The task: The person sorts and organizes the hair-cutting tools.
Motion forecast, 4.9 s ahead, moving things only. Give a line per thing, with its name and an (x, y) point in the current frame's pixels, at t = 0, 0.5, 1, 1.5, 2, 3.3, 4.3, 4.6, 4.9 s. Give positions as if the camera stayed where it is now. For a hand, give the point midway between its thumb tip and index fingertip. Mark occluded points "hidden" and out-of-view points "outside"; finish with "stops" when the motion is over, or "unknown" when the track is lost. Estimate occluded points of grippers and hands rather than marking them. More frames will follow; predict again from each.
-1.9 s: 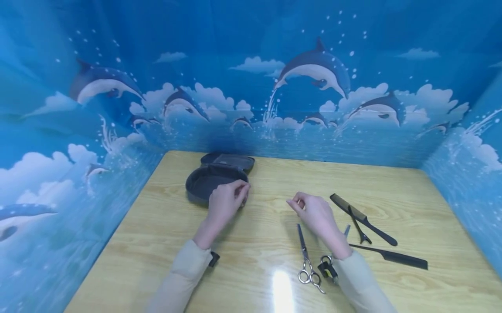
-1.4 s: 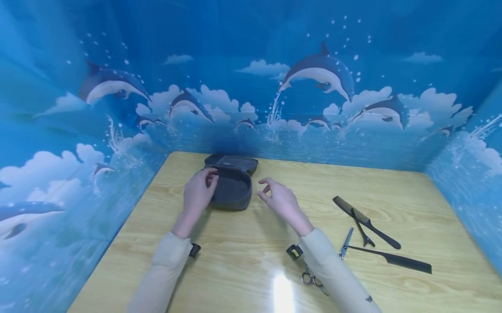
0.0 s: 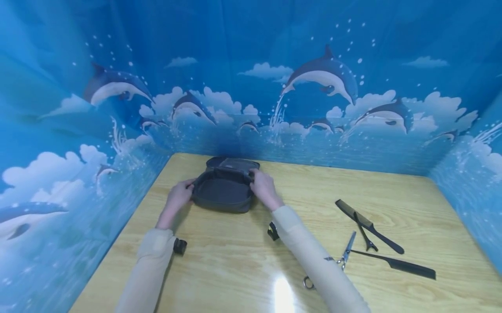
dark gray zip case: (225, 184) (226, 184) (230, 186) (234, 187) (237, 188) (245, 192) (248, 195) stops
left hand: (193, 181) (193, 182) (197, 183) (201, 185) (204, 185) (213, 189) (215, 192) stops
right hand: (250, 176) (251, 177) (254, 180) (257, 181) (260, 181) (269, 185) (272, 188) stops

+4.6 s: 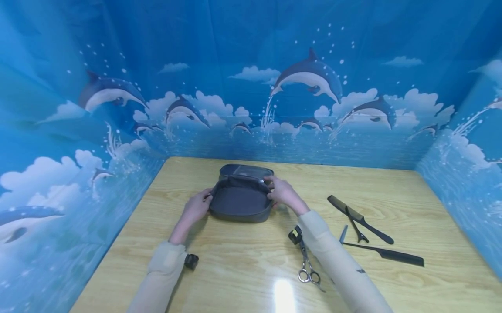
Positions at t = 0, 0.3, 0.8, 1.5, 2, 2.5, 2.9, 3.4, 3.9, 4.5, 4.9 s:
dark gray zip case: (242, 192) (243, 193) (246, 194) (248, 196) (250, 197) (252, 198) (253, 198) (255, 199) (257, 200) (260, 202) (262, 202)
left hand: (211, 193) (213, 193) (216, 195) (218, 196) (221, 198) (222, 199) (222, 198) (226, 200) (227, 200) stops
right hand: (266, 187) (267, 188) (270, 189) (273, 189) (275, 190) (276, 191) (277, 191) (281, 192) (282, 193) (285, 195) (287, 196)

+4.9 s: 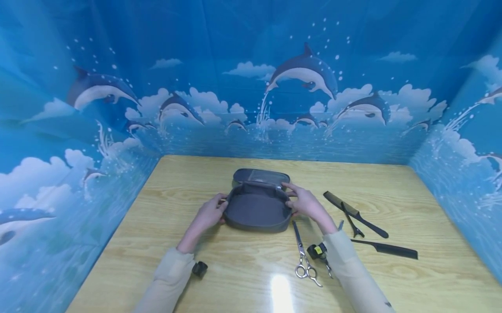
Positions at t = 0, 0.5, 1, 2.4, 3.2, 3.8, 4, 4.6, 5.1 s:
dark gray zip case: (258, 200) (261, 201) (264, 202) (275, 209) (277, 211) stops
left hand: (227, 200) (230, 202) (233, 203) (243, 206) (246, 210) stops
right hand: (284, 193) (287, 194) (291, 195) (302, 201) (305, 203) (305, 205) (304, 206) (320, 208) (331, 236)

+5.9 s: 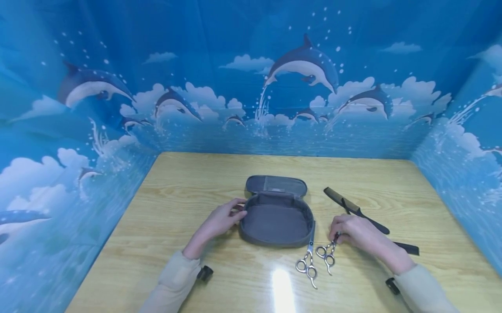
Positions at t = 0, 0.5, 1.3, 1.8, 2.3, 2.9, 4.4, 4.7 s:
silver hair scissors: (331, 247) (330, 247) (322, 228) (294, 212) (286, 212) (283, 212) (233, 185) (238, 186)
left hand: (246, 207) (246, 207) (243, 196) (269, 203) (273, 210) (270, 207) (219, 181) (224, 183)
right hand: (332, 243) (332, 244) (328, 227) (302, 211) (293, 211) (289, 212) (305, 199) (305, 199)

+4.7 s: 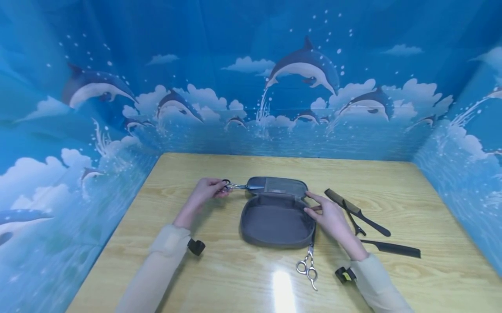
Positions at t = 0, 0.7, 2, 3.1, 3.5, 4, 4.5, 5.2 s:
silver hair scissors: (238, 187) (247, 187) (253, 186) (255, 187) (256, 187) stops
left hand: (225, 183) (236, 183) (243, 183) (248, 185) (253, 185) (252, 185) stops
right hand: (306, 201) (305, 200) (263, 187) (263, 184) (261, 185) (261, 186) (261, 188) (293, 194)

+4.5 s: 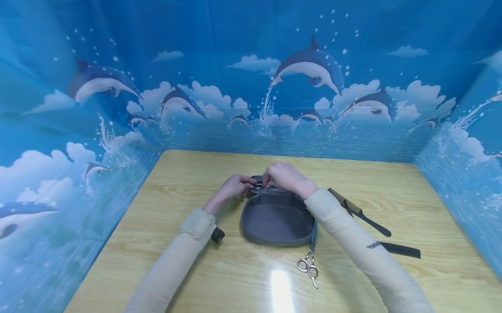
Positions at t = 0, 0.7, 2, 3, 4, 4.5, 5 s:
silver hair scissors: (311, 252) (311, 252) (313, 254) (317, 245) (292, 207) (288, 205) (273, 181)
left hand: (252, 183) (251, 184) (251, 187) (251, 184) (283, 204) (277, 203) (261, 181)
right hand: (264, 186) (296, 192) (309, 255) (319, 243) (295, 208) (289, 207) (271, 178)

